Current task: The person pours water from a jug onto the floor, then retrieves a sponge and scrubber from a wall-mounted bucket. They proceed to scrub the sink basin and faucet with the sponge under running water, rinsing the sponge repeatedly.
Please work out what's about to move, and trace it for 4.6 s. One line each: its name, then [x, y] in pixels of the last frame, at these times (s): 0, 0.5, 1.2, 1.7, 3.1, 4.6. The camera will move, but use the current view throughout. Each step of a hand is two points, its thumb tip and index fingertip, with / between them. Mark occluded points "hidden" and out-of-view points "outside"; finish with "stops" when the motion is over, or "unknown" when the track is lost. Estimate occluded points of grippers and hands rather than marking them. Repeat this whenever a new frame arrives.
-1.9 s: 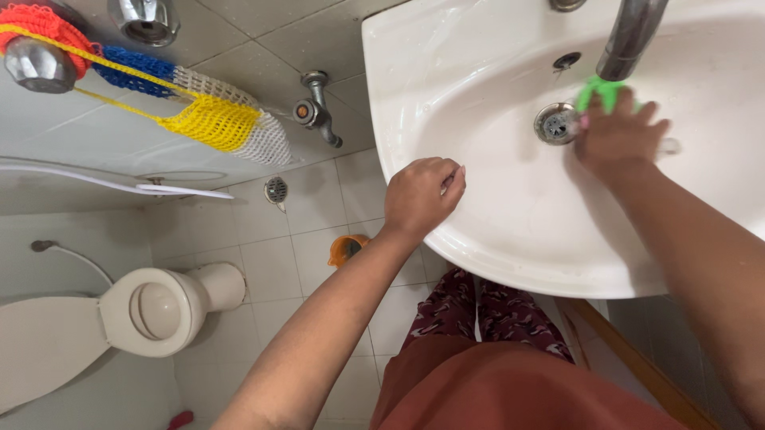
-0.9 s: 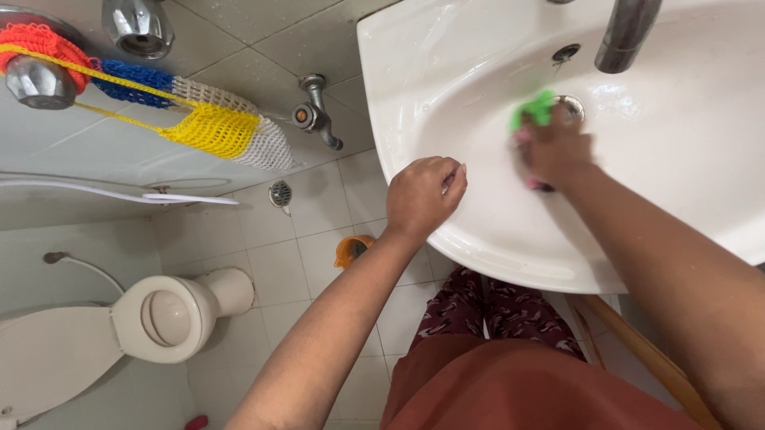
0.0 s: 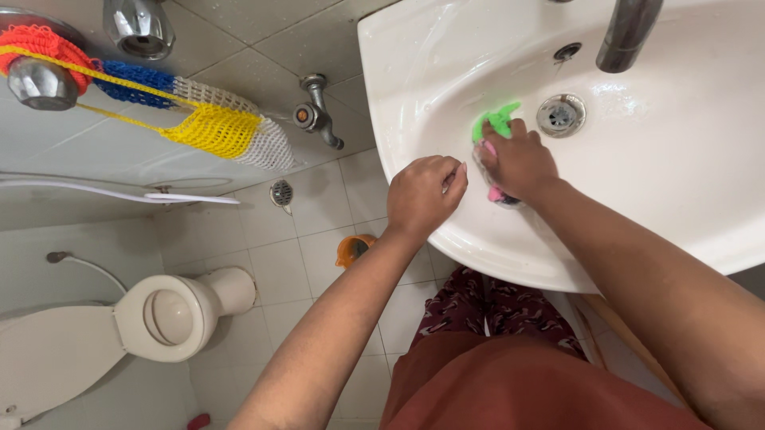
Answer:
green, pink and grey scrubber bundle: [495, 147] [621, 92] [646, 88] [487, 177] outside outside
left hand: [462, 167]/[453, 182] [460, 167]/[451, 185] [459, 169]/[453, 185] [460, 173]/[450, 189] [710, 88]/outside [598, 5]/outside
right hand: [488, 151]/[491, 125] [605, 115]/[612, 86] [631, 105]/[642, 76] [482, 215]/[470, 161] outside outside

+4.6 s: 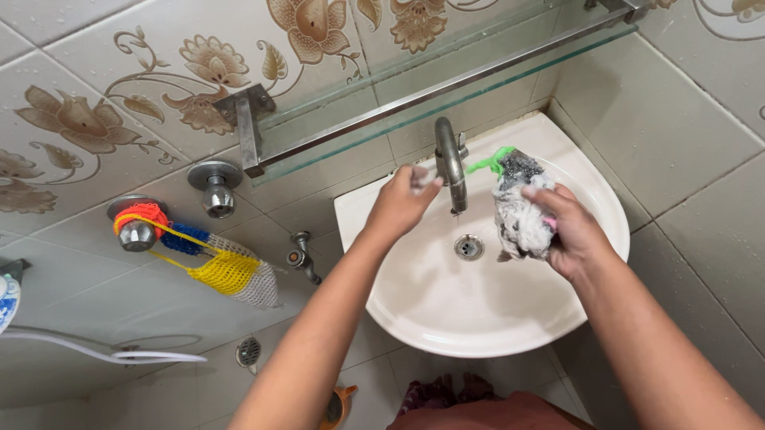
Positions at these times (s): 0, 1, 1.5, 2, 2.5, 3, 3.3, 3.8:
green, pink and grey scrubber bundle: [521, 205] [454, 140] [448, 138] [448, 124] [443, 116] [443, 132] [449, 143] [464, 182]
left hand: [441, 182]/[423, 175] [439, 152]/[452, 157] [438, 146]/[452, 158] [433, 149]/[458, 170] [429, 151]/[457, 172] [432, 152]/[458, 171] [431, 159]/[455, 171] [463, 149]/[442, 153]
right hand: [524, 192]/[523, 184] [459, 157]/[441, 137] [455, 151]/[437, 133] [457, 140]/[441, 122] [467, 135]/[446, 122] [450, 153]/[431, 133] [458, 166]/[436, 146] [470, 204]/[443, 196]

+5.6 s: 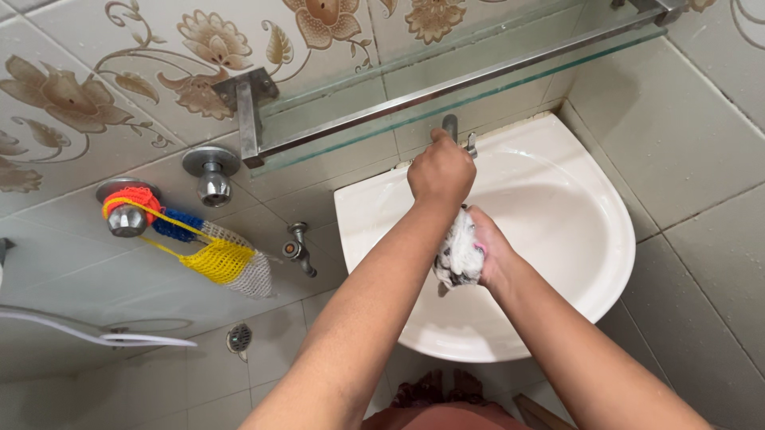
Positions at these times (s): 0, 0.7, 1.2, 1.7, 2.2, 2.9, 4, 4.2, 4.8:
green, pink and grey scrubber bundle: [460, 250] [462, 252] [468, 249] [473, 249] [476, 248] [494, 229] [451, 122] [469, 147] [462, 151]
curved metal faucet spout: [449, 129] [438, 130] [436, 132] [442, 129] [442, 128] [446, 127] [430, 96] [415, 91] [406, 92]
left hand: [457, 151]/[440, 147] [457, 151]/[435, 143] [458, 151]/[439, 149] [460, 150]/[438, 146] [460, 152]/[441, 150] [438, 147]/[422, 144] [430, 134]/[419, 143] stops
right hand: [464, 212]/[444, 222] [462, 213]/[443, 222] [467, 208]/[453, 219] [472, 206]/[460, 219] [474, 209]/[461, 222] [497, 195]/[489, 202] [463, 125]/[463, 120] [463, 132]/[460, 115] [452, 137]/[460, 124]

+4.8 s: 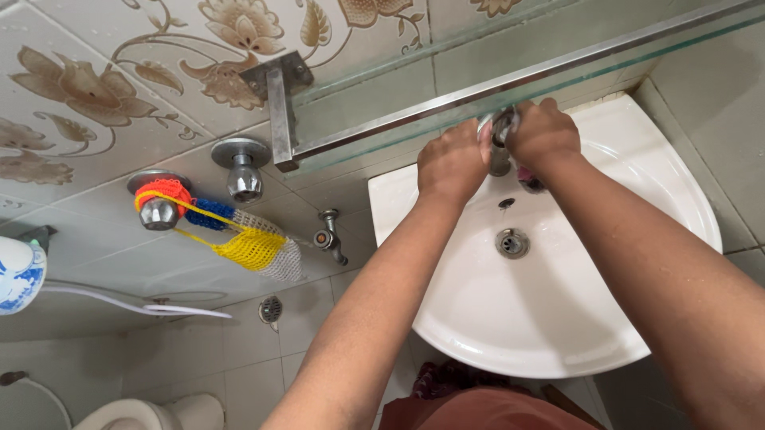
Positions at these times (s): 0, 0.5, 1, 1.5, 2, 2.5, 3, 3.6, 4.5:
green, pink and grey scrubber bundle: [519, 146] [523, 151] [501, 184] [476, 221] [473, 238] [455, 245] [466, 231] [462, 241] [454, 243]
left hand: [489, 128]/[473, 139] [494, 130]/[474, 138] [499, 132]/[479, 126] [496, 129]/[475, 114] [494, 127]/[473, 114] [496, 128]/[478, 119] [496, 130]/[477, 126] [494, 131]/[474, 123] [489, 130]/[470, 125]
right hand: [510, 129]/[519, 113] [509, 166]/[535, 125] [509, 155]/[494, 149] [475, 188]/[464, 167] [450, 236]/[442, 218] [447, 210]/[436, 198] [465, 195]/[457, 181] [460, 209]/[451, 196] [455, 206]/[437, 206]

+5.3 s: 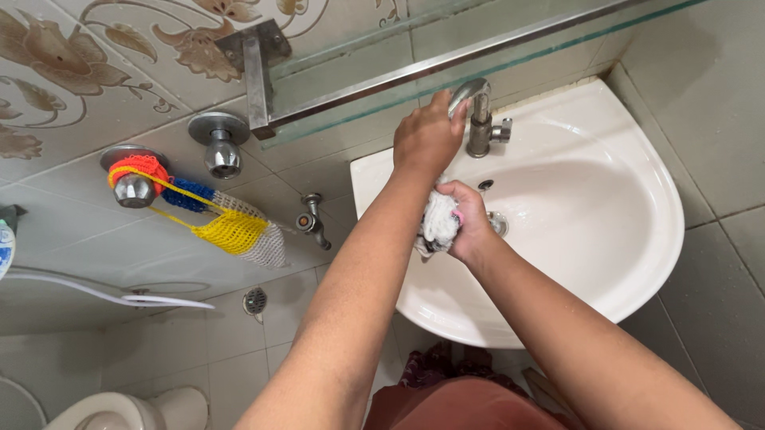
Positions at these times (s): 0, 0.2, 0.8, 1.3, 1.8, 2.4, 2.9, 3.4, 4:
green, pink and grey scrubber bundle: [439, 221] [437, 218] [447, 220] [451, 220] [481, 207] [546, 166] [499, 107] [489, 91] [479, 107]
curved metal faucet spout: [467, 92] [470, 91] [468, 90] [468, 91] [469, 90] [477, 115] [478, 127] stops
left hand: [468, 104]/[449, 100] [470, 104]/[451, 100] [466, 104]/[448, 97] [465, 104]/[449, 98] [463, 101]/[449, 102] [462, 111]/[488, 133] [465, 122]/[490, 140] [463, 123]/[485, 146] [460, 125]/[483, 137]
right hand: [441, 185]/[422, 185] [438, 183]/[420, 185] [443, 183]/[423, 190] [450, 185]/[435, 184] [477, 190]/[475, 178] [555, 146]/[551, 125] [505, 118]/[481, 100] [491, 106]/[475, 91] [481, 132]/[468, 112]

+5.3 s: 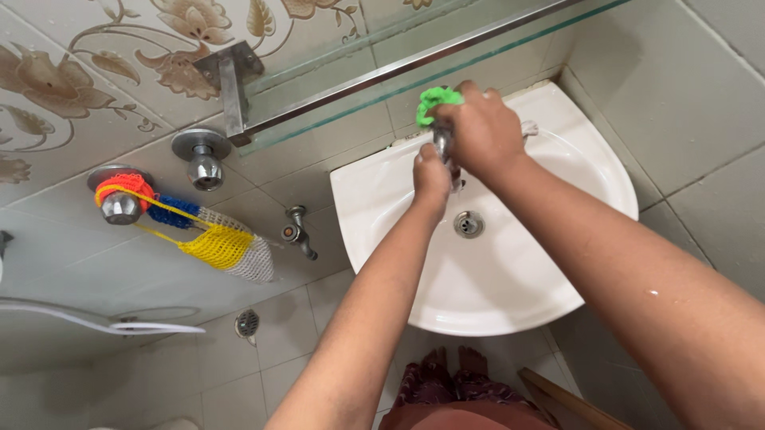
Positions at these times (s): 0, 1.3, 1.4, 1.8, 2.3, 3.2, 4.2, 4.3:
green, pink and grey scrubber bundle: [441, 112] [476, 126] [475, 124] [467, 107] [454, 125] [458, 198] [441, 223] [444, 230]
curved metal faucet spout: [443, 140] [443, 140] [443, 140] [443, 140] [443, 140] [441, 97] stops
left hand: [430, 146]/[450, 158] [430, 150]/[456, 167] [431, 149]/[457, 166] [433, 151]/[457, 165] [433, 156]/[453, 163] [452, 101]/[445, 119] [448, 106]/[433, 110] [446, 105]/[433, 110]
right hand: [443, 136]/[430, 118] [454, 95]/[448, 92] [465, 98]/[460, 97] [465, 100]/[449, 83] [480, 144]/[441, 127] [473, 220]/[449, 211] [446, 182]/[435, 183] [439, 185]/[429, 191]

